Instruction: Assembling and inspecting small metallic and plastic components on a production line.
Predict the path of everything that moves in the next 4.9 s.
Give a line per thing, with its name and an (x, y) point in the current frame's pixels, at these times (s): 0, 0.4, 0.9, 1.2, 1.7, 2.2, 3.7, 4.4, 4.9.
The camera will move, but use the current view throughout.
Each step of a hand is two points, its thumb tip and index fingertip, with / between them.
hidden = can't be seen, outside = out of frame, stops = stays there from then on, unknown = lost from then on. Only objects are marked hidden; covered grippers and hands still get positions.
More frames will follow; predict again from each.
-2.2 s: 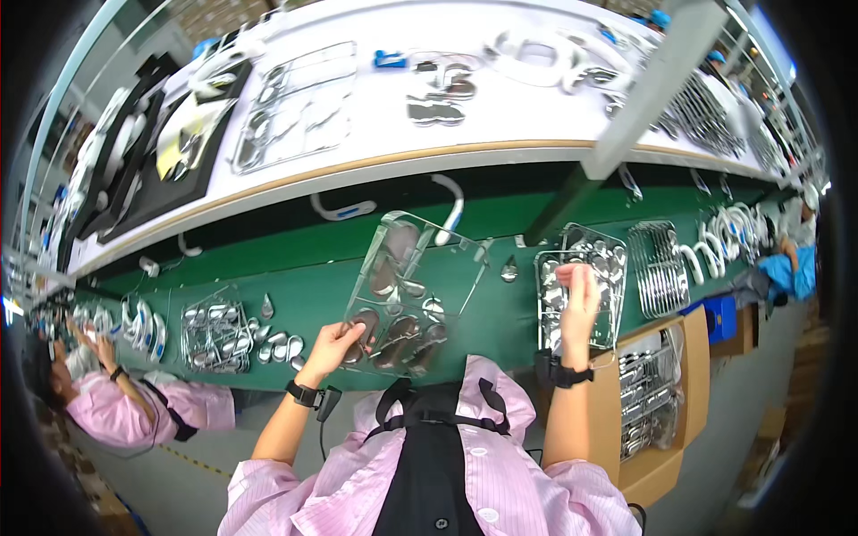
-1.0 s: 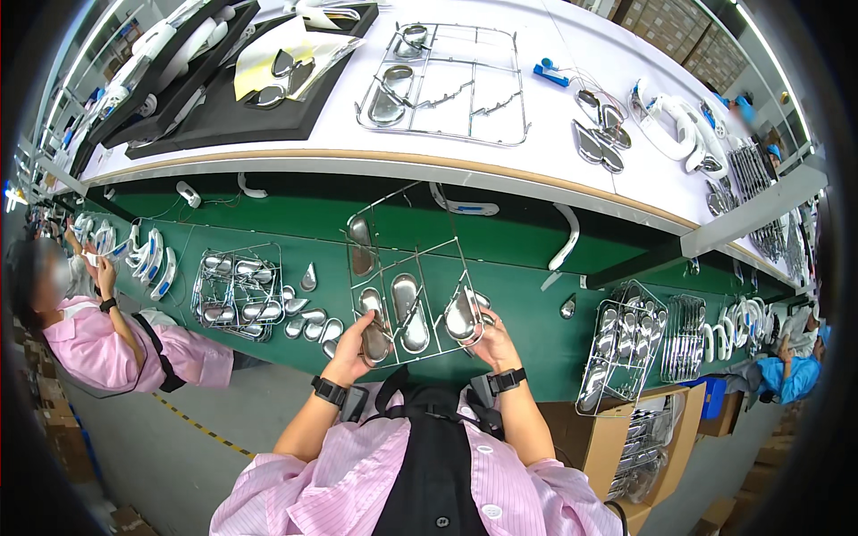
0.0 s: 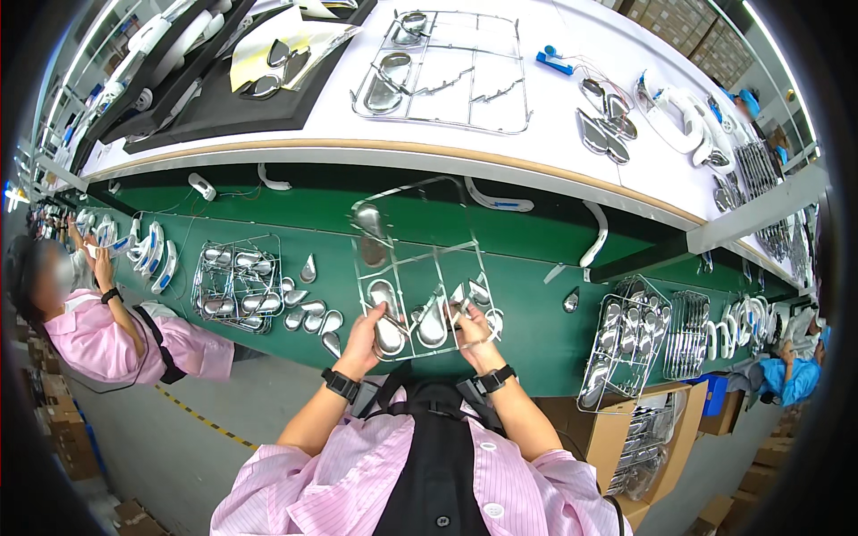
chrome wire rack with oval plates: (420, 272) (410, 290) (380, 287) (433, 98) (450, 63) stops
white curved plastic housing: (599, 234) (599, 234) (599, 234) (599, 234) (599, 234) hidden (552, 319) (561, 311) (561, 311)
white curved plastic housing: (705, 261) (705, 261) (705, 261) hidden hidden hidden (689, 261) (744, 311) (574, 304)
left hand: (381, 304)/(393, 311) (369, 319)/(381, 326) (296, 330)/(322, 330) (312, 127)/(337, 120) (355, 50)/(344, 47) (442, 299)/(447, 302) (515, 349)/(509, 335) (504, 314)/(501, 312) (454, 310)/(459, 311)
right hand: (450, 312)/(449, 302) (429, 329)/(426, 317) (446, 311)/(449, 295) (536, 202)/(559, 142) (527, 115)/(559, 94) (560, 237)/(567, 220) (650, 271)/(648, 274) (710, 361)/(711, 365) (535, 337)/(541, 339)

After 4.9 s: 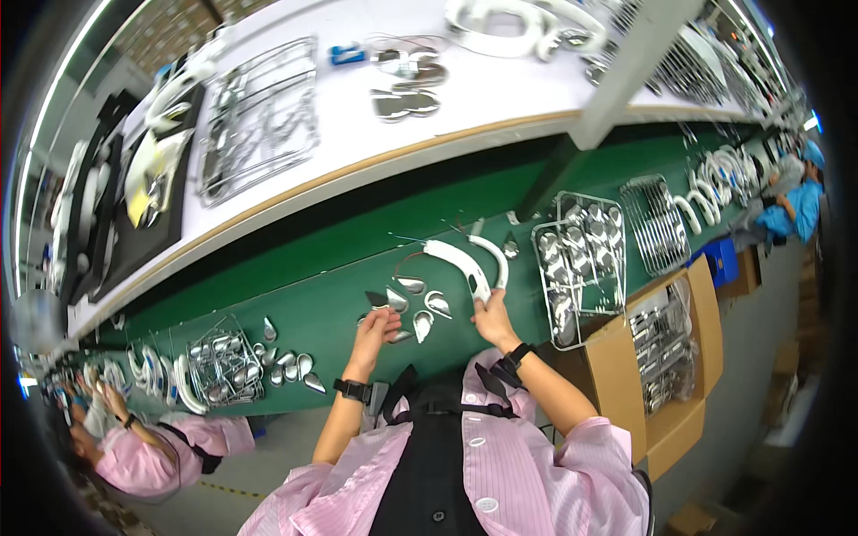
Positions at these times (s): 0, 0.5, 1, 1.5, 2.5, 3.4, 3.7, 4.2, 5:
white curved plastic housing: (464, 264) (303, 314) (290, 341) (292, 310) (271, 323) (271, 321) (265, 326) (260, 329) (254, 351)
chrome teardrop cap: hidden (411, 316) (437, 317) (412, 274) (305, 364) (305, 362) (298, 362) (297, 380) (282, 405)
left hand: (384, 312)/(393, 310) (315, 325)/(320, 316) (268, 340)/(298, 329) (272, 316)/(293, 295) (304, 346)/(272, 310) (310, 342)/(278, 312) (303, 343)/(273, 315) (291, 366)/(265, 316) (273, 394)/(248, 321)
right hand: (477, 300)/(487, 299) (362, 357)/(354, 341) (446, 307)/(441, 290) (433, 285)/(443, 272) (333, 371)/(348, 358) (333, 370)/(345, 357) (327, 369)/(336, 346) (319, 374)/(324, 378) (309, 409)/(323, 391)

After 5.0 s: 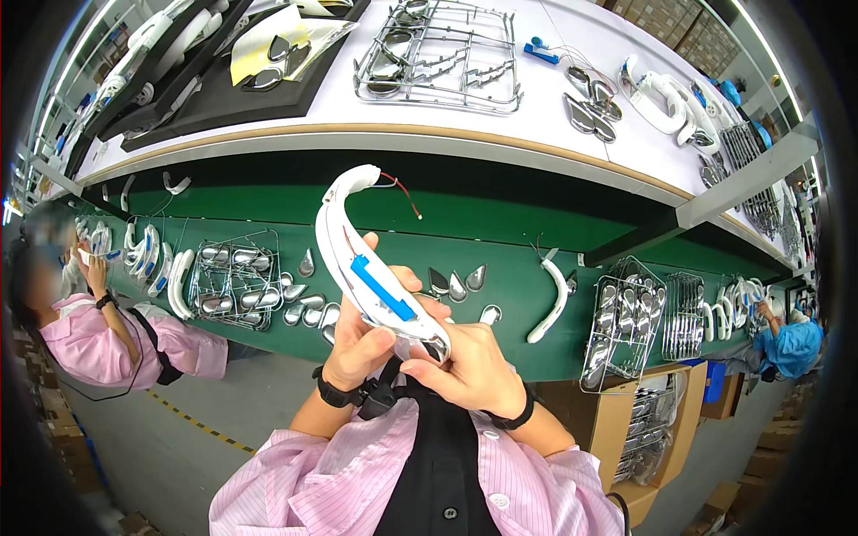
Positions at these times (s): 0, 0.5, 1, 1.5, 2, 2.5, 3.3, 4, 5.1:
white curved plastic housing: (558, 299) (558, 299) (558, 299) (558, 299) (558, 299) (558, 299) (558, 299) (558, 299) (498, 259)
white curved plastic housing: (367, 272) (386, 256) (405, 253) (400, 267) (398, 255) (416, 253) (431, 237) (435, 202) (553, 197)
chrome teardrop cap: (425, 347) (434, 316) (444, 307) (431, 297) (422, 299) (420, 334) (427, 326) (439, 274) hidden
left hand: (390, 331)/(368, 236) (413, 299)/(391, 225) (433, 278)/(424, 230) (410, 262)/(429, 249) (405, 259)/(417, 239) (397, 287)/(429, 250) (414, 278)/(431, 242) (423, 253)/(429, 248) (476, 288)/(481, 276)
right hand: (407, 363)/(425, 347) (419, 327)/(418, 322) (448, 308)/(431, 332) (423, 297)/(426, 327) (431, 297)/(433, 328) (438, 321)/(438, 313) (431, 308)/(434, 297) (430, 269)/(429, 271) (491, 293)/(503, 277)

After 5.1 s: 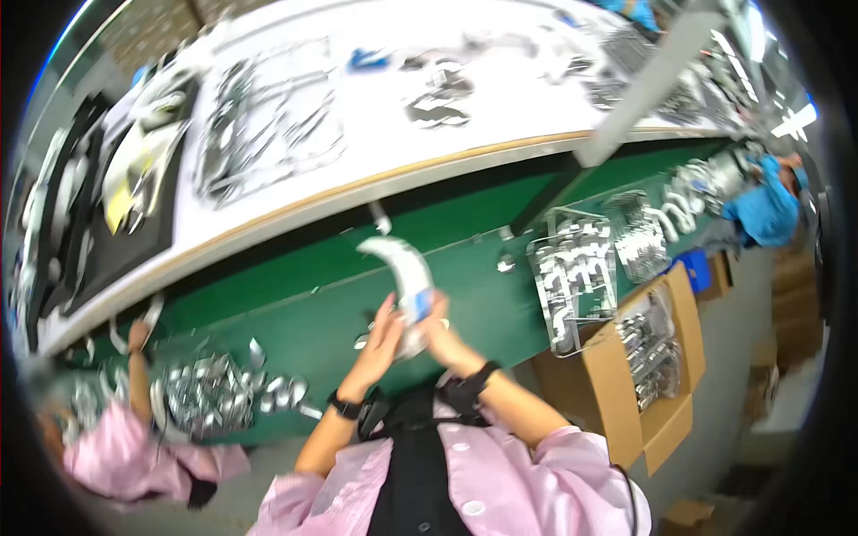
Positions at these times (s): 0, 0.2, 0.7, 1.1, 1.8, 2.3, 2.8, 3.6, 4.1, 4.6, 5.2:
white curved plastic housing: (410, 284) (348, 331) (301, 343) (318, 343) (265, 348) (265, 352) (265, 357) (258, 354) (286, 340) (309, 300) (354, 253)
chrome teardrop cap: hidden hidden (400, 300) (405, 308) (340, 357) (350, 363) (354, 368) (355, 381) (360, 400) (369, 358) hidden
left hand: (398, 324)/(400, 309) (340, 334)/(341, 320) (295, 344)/(295, 328) (308, 342)/(309, 325) (299, 370)/(276, 322) (324, 362)/(274, 327) (315, 366)/(279, 330) (307, 379)/(289, 329) (298, 384)/(317, 317) (321, 335)/(330, 293) (268, 340)/(263, 333)
right hand: (419, 317)/(426, 295) (393, 335)/(378, 319) (434, 336)/(429, 324) (419, 321)/(418, 318) (340, 380)/(337, 344) (346, 386)/(339, 352) (346, 377)/(355, 366) (347, 393)/(344, 381) (353, 398)/(350, 390) (355, 352)/(357, 316) (378, 278)/(379, 255)

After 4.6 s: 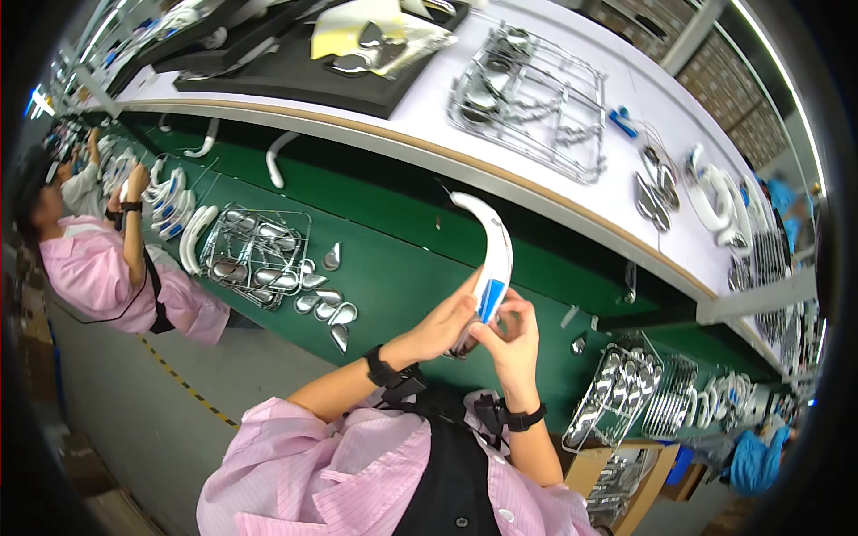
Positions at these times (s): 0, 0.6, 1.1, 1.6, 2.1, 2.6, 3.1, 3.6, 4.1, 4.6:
white curved plastic housing: (495, 265) (497, 247) (515, 249) (534, 252) (553, 254) stops
white curved plastic housing: (273, 158) (273, 158) (307, 157) (338, 156) (367, 156) (439, 235) (500, 352) (481, 383) (525, 366) (517, 328)
chrome teardrop cap: (493, 316) (493, 316) (512, 338) (516, 340) (483, 308) (456, 310) (456, 337) (448, 346) (454, 352) (443, 351)
left hand: (469, 297)/(486, 268) (363, 255)/(361, 246) (311, 201)/(298, 194) (320, 203)/(309, 197) (398, 254)/(387, 235) (431, 290)/(432, 267) (432, 308)/(451, 287) (447, 325)/(443, 288) (446, 332)/(458, 287) (430, 312)/(456, 284)
right hand: (471, 330)/(492, 303) (492, 281)/(507, 264) (497, 336)/(517, 337) (521, 335)/(521, 330) (481, 311)/(493, 293) (451, 332)/(480, 302) (445, 351)/(475, 324) (448, 362)/(472, 333) (446, 359)/(434, 369) (466, 348)/(477, 339)

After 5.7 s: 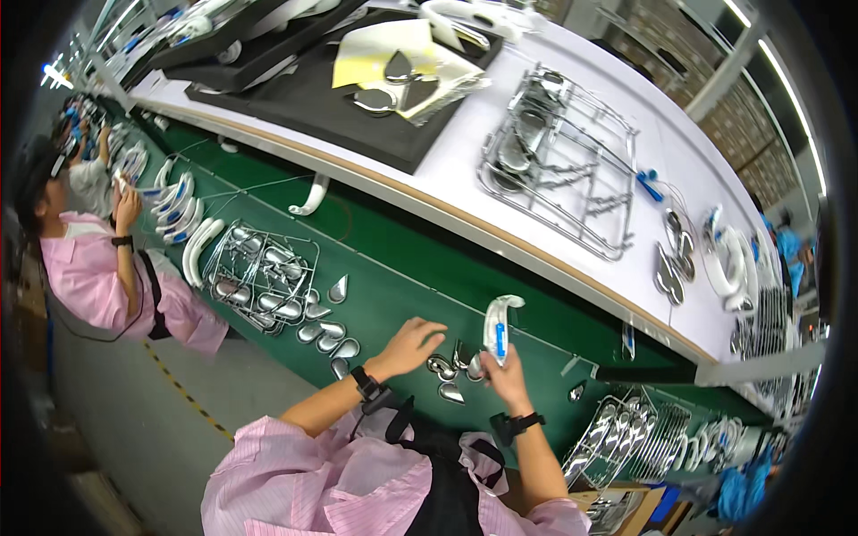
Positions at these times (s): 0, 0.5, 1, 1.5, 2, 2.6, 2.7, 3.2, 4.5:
chrome wire rack with oval plates: (611, 435) (611, 435) (611, 435) (611, 435) (611, 435) (611, 435) (611, 435) (607, 438) (593, 388)
white curved plastic housing: (497, 327) (583, 317) stops
white curved plastic housing: (314, 197) (325, 202) (325, 199) (281, 190) (257, 220) hidden hidden hidden hidden
left hand: (440, 338)/(442, 329) (337, 242)/(323, 214) (323, 217)/(320, 209) (276, 202)/(275, 203) (262, 234)/(251, 224) (378, 320)/(379, 312) (417, 367)/(418, 357) (408, 381)/(404, 362) (570, 409)/(570, 402)
right hand: (485, 353)/(492, 350) (486, 334)/(501, 321) (477, 379)/(486, 376) (483, 376)/(491, 376) (485, 375)/(493, 376) (479, 376)/(487, 376) (478, 370)/(483, 369) (554, 452)/(588, 460) (613, 442)/(606, 431)

